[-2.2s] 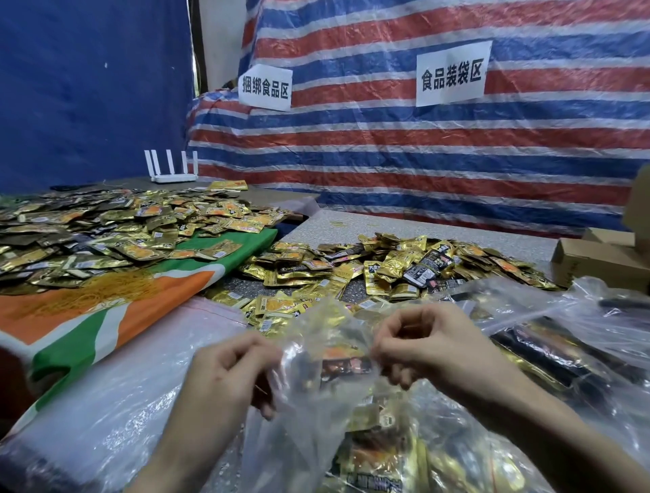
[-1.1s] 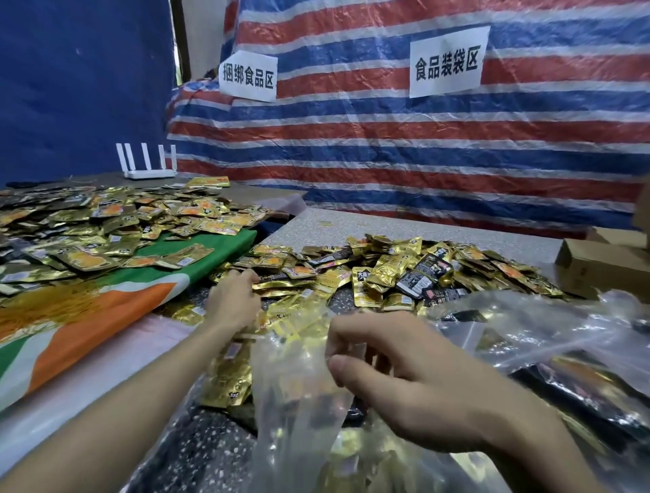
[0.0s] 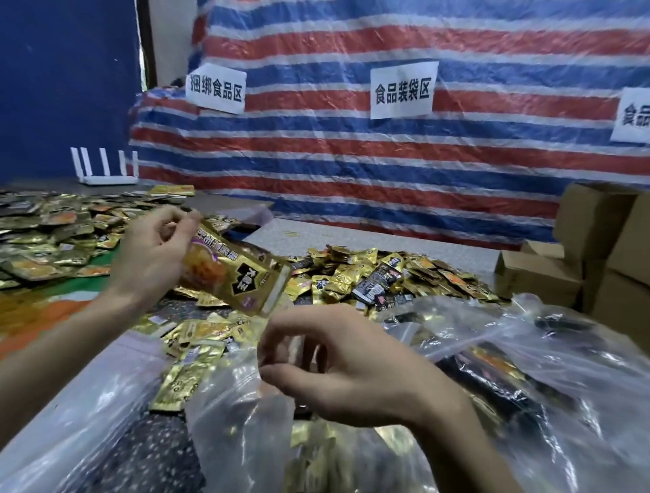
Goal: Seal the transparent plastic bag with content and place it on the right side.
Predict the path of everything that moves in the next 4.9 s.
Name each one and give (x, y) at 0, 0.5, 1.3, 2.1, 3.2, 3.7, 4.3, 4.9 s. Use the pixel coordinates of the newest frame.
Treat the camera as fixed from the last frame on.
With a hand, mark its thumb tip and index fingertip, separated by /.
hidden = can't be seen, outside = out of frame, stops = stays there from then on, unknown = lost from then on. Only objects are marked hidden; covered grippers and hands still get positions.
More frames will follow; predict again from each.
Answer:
clear zip bag: (244, 427) outside (168, 457) (152, 438) (236, 398) (255, 385) (239, 390) (212, 448)
gold snack packets: (234, 269) (170, 256) (195, 332) (172, 370) (250, 431) (274, 420) (256, 429) hidden
gold snack packet: hidden hidden hidden hidden hidden hidden (220, 269) (202, 318)
left hand: (196, 211)/(200, 227) (120, 100)/(126, 140) (217, 221)/(189, 250) (207, 336)/(201, 298) (220, 303)/(229, 274) unknown
right hand: (265, 367)/(264, 371) (234, 416)/(233, 417) (210, 391)/(208, 391) (211, 391)/(216, 396) (271, 359)/(275, 369) (282, 354)/(286, 364) (279, 368)/(284, 376) (249, 400)/(250, 404)

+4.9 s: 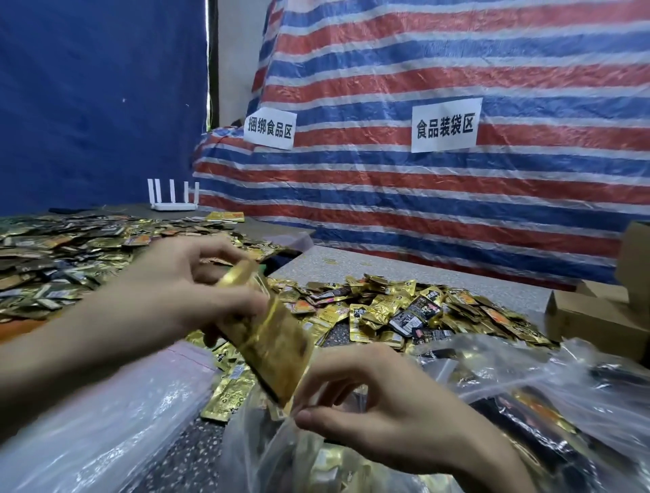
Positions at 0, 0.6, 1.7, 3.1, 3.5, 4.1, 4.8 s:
clear zip bag: (266, 447) (247, 467) outside (171, 437) (190, 406) (185, 398) (172, 405)
gold snack packet: (266, 335) (267, 417) hidden hidden hidden hidden hidden
left hand: (285, 323)/(271, 272) (310, 364)/(294, 356) (239, 419)/(214, 435) (120, 397)/(114, 412) unknown
right hand: (298, 410)/(298, 414) (285, 416)/(288, 418) (229, 403)/(241, 389) (248, 446)/(269, 427) (293, 403)/(272, 411) (292, 405)/(284, 415) (276, 394)/(275, 401)

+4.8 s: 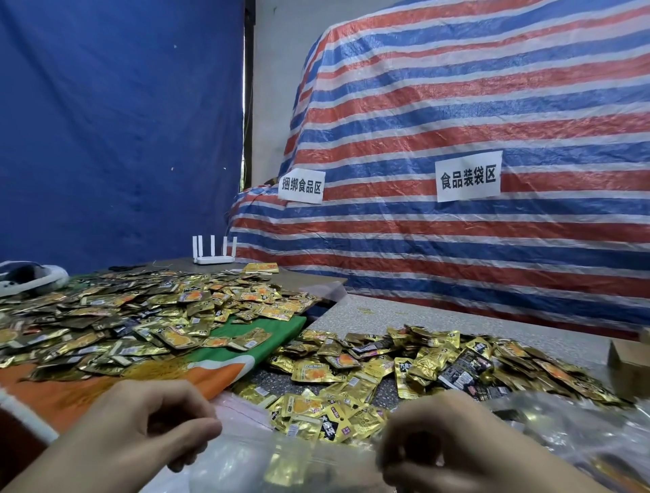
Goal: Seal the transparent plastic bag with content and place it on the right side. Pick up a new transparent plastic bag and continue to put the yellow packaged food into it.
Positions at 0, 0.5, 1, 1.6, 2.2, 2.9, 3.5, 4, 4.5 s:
clear zip bag: (284, 466) (301, 454) outside outside outside outside (321, 459) outside (370, 407)
gold snack packets: hidden hidden outside outside outside hidden hidden outside (345, 468)
gold snack packet: hidden hidden hidden hidden hidden hidden hidden outside (358, 455)
left hand: (214, 438)/(210, 435) (248, 429)/(246, 406) (302, 441)/(290, 449) (309, 443)/(293, 452) (325, 445)/(301, 456) (312, 442)/(305, 443) unknown
right hand: (371, 457)/(371, 464) (360, 468)/(340, 442) (304, 458)/(300, 444) (319, 448)/(317, 448) (321, 446)/(323, 456) (323, 445)/(324, 446) (379, 445)/(381, 442) (403, 456)/(423, 470) (458, 426)/(498, 462)

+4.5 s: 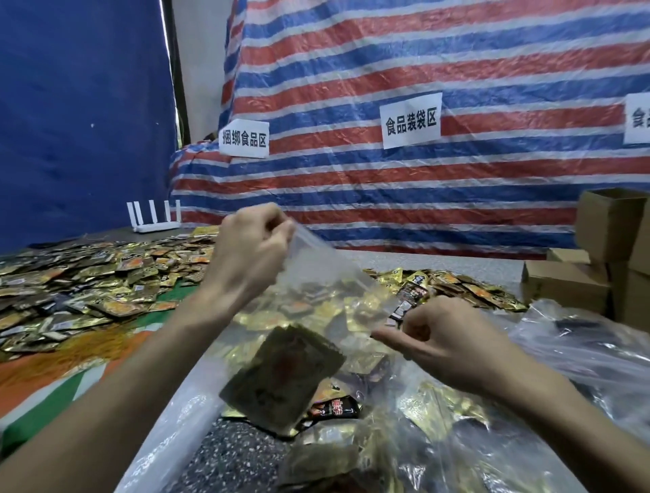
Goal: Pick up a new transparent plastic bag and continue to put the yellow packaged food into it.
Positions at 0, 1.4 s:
clear zip bag: (300, 330) (429, 335)
gold snack packet: (289, 371) (440, 328)
left hand: (289, 218)/(292, 236) (154, 428)/(136, 453)
right hand: (374, 332)/(413, 358) (295, 408)/(325, 412)

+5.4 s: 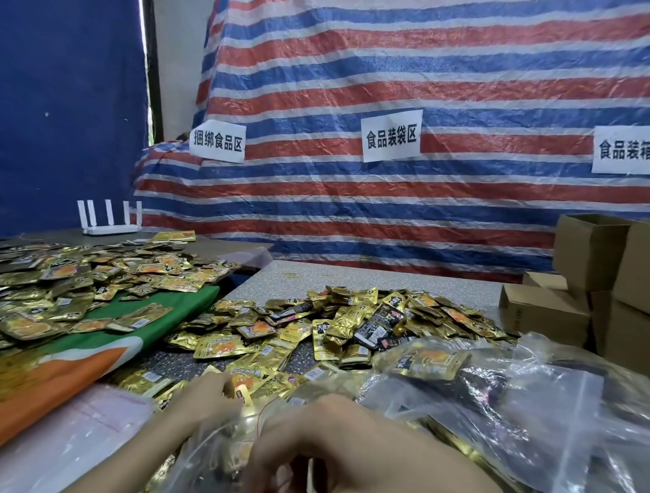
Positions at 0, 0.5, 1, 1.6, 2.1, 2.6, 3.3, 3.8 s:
clear zip bag with red strip: hidden hidden hidden outside (332, 412) (321, 407) outside outside
gold snack packets with orange picture: hidden hidden hidden hidden hidden (338, 298) (212, 352) (202, 401)

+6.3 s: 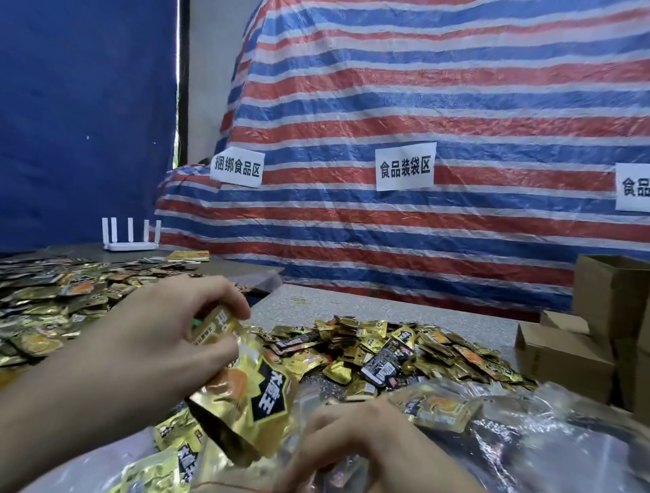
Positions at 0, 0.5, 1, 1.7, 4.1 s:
gold snack packets with black logo: (242, 391) (248, 417) outside outside hidden
left hand: (241, 345)/(261, 323) (258, 359)/(274, 357) (260, 398)/(260, 407) (22, 492)/(62, 484) unknown

